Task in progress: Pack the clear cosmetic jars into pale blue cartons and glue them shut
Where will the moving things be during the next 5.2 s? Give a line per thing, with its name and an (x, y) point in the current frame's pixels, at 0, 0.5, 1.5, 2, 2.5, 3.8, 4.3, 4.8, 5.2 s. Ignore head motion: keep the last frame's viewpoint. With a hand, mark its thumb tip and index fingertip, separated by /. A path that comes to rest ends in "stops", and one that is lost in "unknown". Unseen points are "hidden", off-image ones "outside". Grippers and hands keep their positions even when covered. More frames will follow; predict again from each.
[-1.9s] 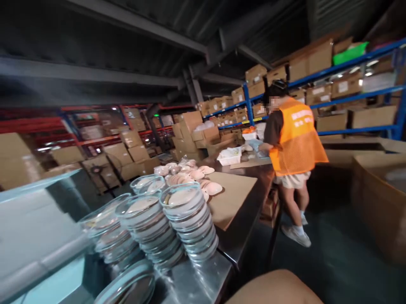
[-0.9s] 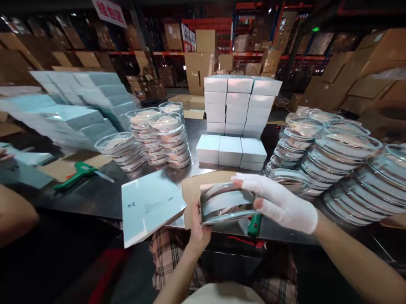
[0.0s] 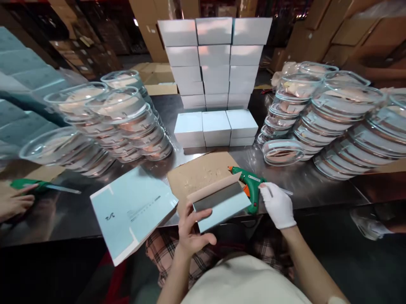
green hot glue gun: (250, 183) (261, 176) (264, 205) (248, 180) stops
pale blue carton: (220, 205) (220, 226) (228, 224) (220, 229) (227, 234) (229, 167) (246, 110) stops
pale blue carton: (131, 211) (131, 211) (131, 211) (131, 211) (131, 211) (131, 211) (139, 206) (149, 200) (202, 240)
left hand: (214, 240)/(206, 212) (205, 221)/(201, 213) (219, 217)/(216, 210) (203, 218)/(201, 212) (205, 216)/(190, 200) (173, 197)/(152, 177) unknown
right hand: (256, 184)/(254, 190) (258, 186)/(259, 190) (258, 217)/(262, 217) (249, 180)/(249, 187) (249, 219)/(230, 199) (246, 165)/(249, 152) (264, 101)/(253, 113) (235, 142)/(237, 129) (225, 217)/(227, 223)

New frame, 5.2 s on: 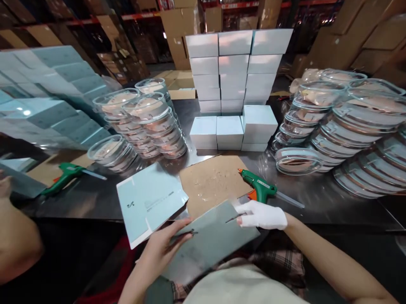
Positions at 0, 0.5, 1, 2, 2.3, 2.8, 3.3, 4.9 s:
green hot glue gun: (259, 186) (259, 186) (259, 186) (251, 214) (248, 225) (277, 199) hidden (263, 190)
pale blue carton: (209, 241) (218, 233) (227, 224) (231, 229) (234, 234) (230, 234) (232, 232) (215, 211)
left hand: (193, 236)/(197, 225) (212, 243)/(205, 220) (212, 241)/(212, 222) (225, 211)/(219, 205) (232, 215)/(227, 209) (219, 218)/(213, 211) (222, 223)/(216, 215) (204, 230)/(190, 200)
right hand: (233, 220)/(235, 227) (258, 247)/(257, 210) (248, 215)/(245, 207) unknown

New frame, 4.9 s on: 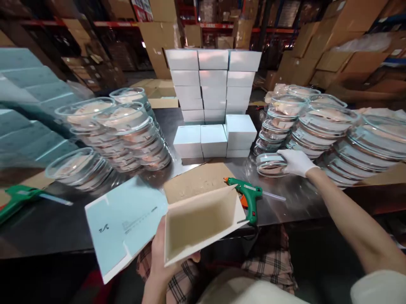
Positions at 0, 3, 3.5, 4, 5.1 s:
green hot glue gun: (247, 194) (243, 239) (250, 218) (248, 191) (249, 187)
pale blue carton: (202, 221) (221, 236) (218, 234) (210, 241) (213, 179)
left hand: (191, 244)/(175, 213) (217, 225)/(213, 217) (212, 227)/(207, 220) (197, 230)/(193, 225) (199, 180)/(188, 165)
right hand: (278, 164)/(278, 152) (238, 241)/(239, 240) (247, 229)/(253, 232) (246, 189)/(251, 202) (256, 186)/(255, 168)

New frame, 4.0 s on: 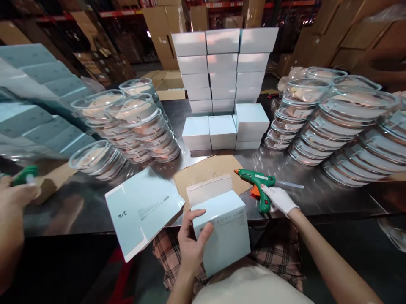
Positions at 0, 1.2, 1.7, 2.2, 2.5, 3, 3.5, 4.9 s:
pale blue carton: (221, 230) (223, 170) (227, 118) (223, 119) stops
pale blue carton: (143, 209) (143, 209) (143, 209) (145, 205) (201, 219) (224, 252) (243, 228) (242, 222)
left hand: (208, 220)/(203, 214) (208, 171)/(197, 156) (217, 109)/(212, 113) (130, 212)/(113, 219) (176, 227)/(171, 219) (222, 263)/(217, 226) (221, 246)/(215, 218) (233, 239)/(225, 220)
right hand: (257, 181)/(262, 194) (269, 178)/(267, 159) (292, 194)/(290, 186) (260, 188)/(255, 185) (240, 198)/(231, 188) unknown

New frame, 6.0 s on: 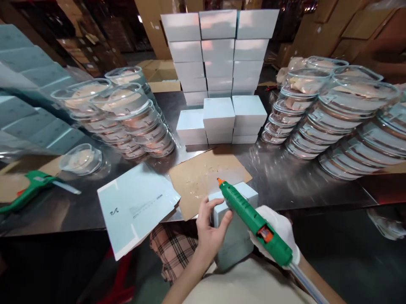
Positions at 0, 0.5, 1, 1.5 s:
green hot glue gun: (255, 223) (264, 202) (253, 182) (253, 178)
left hand: (227, 211)/(222, 204) (222, 214)/(217, 207) (216, 217)/(211, 211) (213, 219)/(198, 204)
right hand: (251, 225)/(252, 225) (260, 214)/(265, 214) (256, 180)/(256, 185) (259, 235)/(237, 205)

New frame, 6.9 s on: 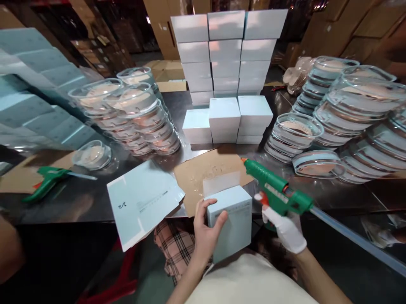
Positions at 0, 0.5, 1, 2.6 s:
green hot glue gun: (277, 188) (250, 215) (256, 181) (257, 183)
pale blue carton: (228, 220) (232, 225) (227, 222) (195, 107)
left hand: (222, 211)/(215, 204) (227, 213)/(219, 205) (215, 211)/(208, 204) (185, 102)/(180, 100)
right hand: (259, 205)/(259, 202) (250, 220)/(252, 220) (256, 181)/(254, 191) (279, 191)/(279, 177)

